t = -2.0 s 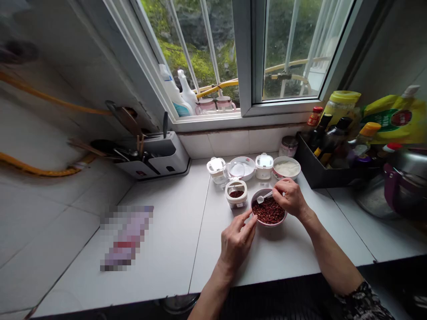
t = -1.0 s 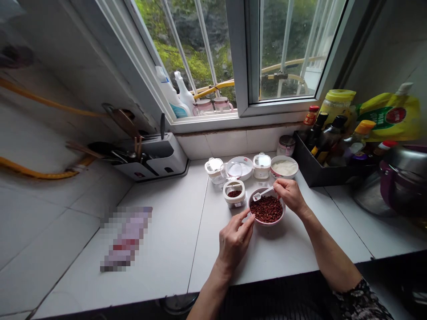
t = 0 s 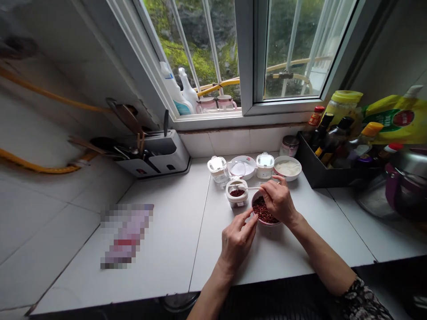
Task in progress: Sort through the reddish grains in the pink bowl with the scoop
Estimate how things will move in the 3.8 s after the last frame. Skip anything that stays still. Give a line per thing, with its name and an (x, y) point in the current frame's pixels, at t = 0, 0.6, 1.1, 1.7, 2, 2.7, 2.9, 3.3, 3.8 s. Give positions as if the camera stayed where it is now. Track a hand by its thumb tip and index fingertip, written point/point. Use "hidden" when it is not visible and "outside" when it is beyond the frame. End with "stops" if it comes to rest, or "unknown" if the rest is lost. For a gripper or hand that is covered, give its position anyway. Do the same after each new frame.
small white plastic scoop: (247, 188) (270, 201) (268, 200) (265, 195) (262, 186) (268, 191) (269, 196) (266, 201) (266, 198)
right hand: (261, 188)/(259, 195) (276, 191)/(285, 199) (278, 188)/(287, 196) (277, 186)/(280, 196) (274, 181)/(275, 190) (277, 183)/(279, 193) (278, 186)/(287, 195) (272, 191)/(282, 198) (276, 189)/(285, 197)

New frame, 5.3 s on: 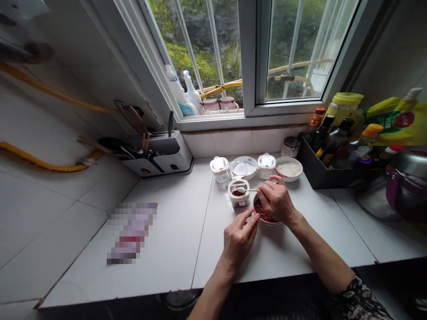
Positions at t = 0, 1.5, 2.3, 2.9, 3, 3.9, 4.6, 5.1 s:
small white plastic scoop: (248, 190) (266, 198) (252, 181) (268, 195) (268, 198) (266, 198) (265, 193) (249, 187)
right hand: (259, 189)/(259, 197) (276, 188)/(283, 198) (266, 177)/(265, 187) (276, 187)/(283, 196) (274, 190)/(282, 199) (275, 189)/(285, 197) (276, 184)/(280, 193) (260, 186)/(259, 192)

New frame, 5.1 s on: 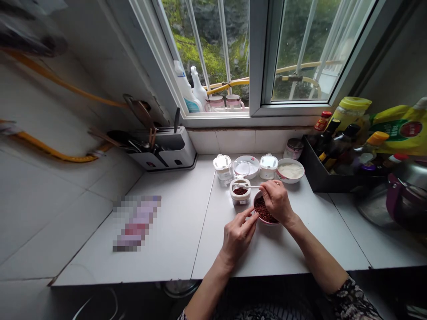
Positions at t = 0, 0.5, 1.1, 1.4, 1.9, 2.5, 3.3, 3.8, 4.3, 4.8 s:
small white plastic scoop: (251, 187) (271, 198) (269, 200) (267, 198) (265, 187) (268, 192) (268, 199) stops
right hand: (261, 186)/(260, 193) (281, 189)/(288, 199) (279, 191)/(287, 200) (279, 189)/(284, 199) (276, 183)/(277, 193) (280, 186)/(281, 196) (280, 191)/(287, 199) stops

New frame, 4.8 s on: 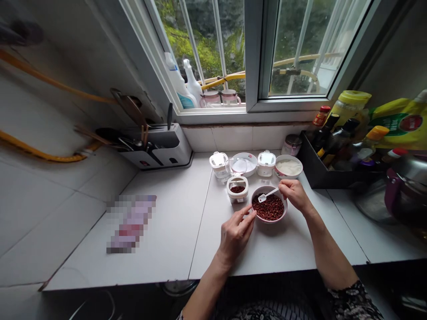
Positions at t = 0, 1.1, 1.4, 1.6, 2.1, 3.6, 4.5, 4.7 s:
small white plastic scoop: (268, 195) (265, 198) (265, 196) (265, 191) (246, 187) (265, 195) (248, 186) (250, 184)
right hand: (280, 186)/(286, 195) (275, 188)/(285, 196) (278, 187)/(283, 197) (278, 184)/(280, 193) (257, 186)/(256, 194) (277, 186)/(283, 197) (258, 185)/(258, 193) (266, 183)/(264, 190)

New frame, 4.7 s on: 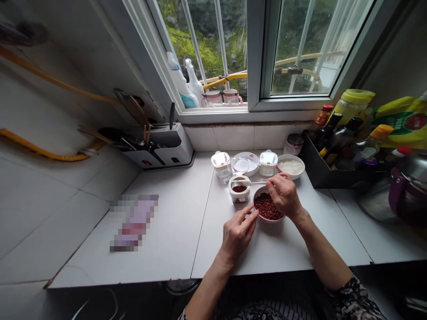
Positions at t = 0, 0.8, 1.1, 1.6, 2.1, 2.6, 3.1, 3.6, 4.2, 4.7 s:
small white plastic scoop: (252, 183) (265, 199) (266, 197) (267, 184) (250, 183) (271, 202) (271, 198) stops
right hand: (268, 183)/(267, 190) (274, 190)/(285, 198) (275, 189)/(284, 199) (277, 180)/(280, 190) (266, 182)/(265, 190) (277, 193)/(287, 199) (280, 189)/(287, 198) stops

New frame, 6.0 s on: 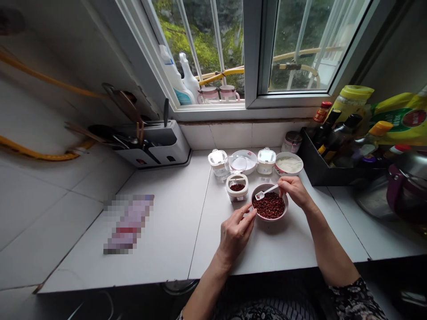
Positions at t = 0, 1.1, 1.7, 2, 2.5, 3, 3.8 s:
small white plastic scoop: (266, 192) (266, 192) (265, 194) (264, 192) (263, 183) (248, 183) (264, 198)
right hand: (277, 183)/(281, 192) (276, 184)/(283, 194) (275, 184)/(282, 196) (274, 184)/(280, 195) (273, 178)/(276, 188) (261, 183)/(259, 190) (273, 187)/(284, 196)

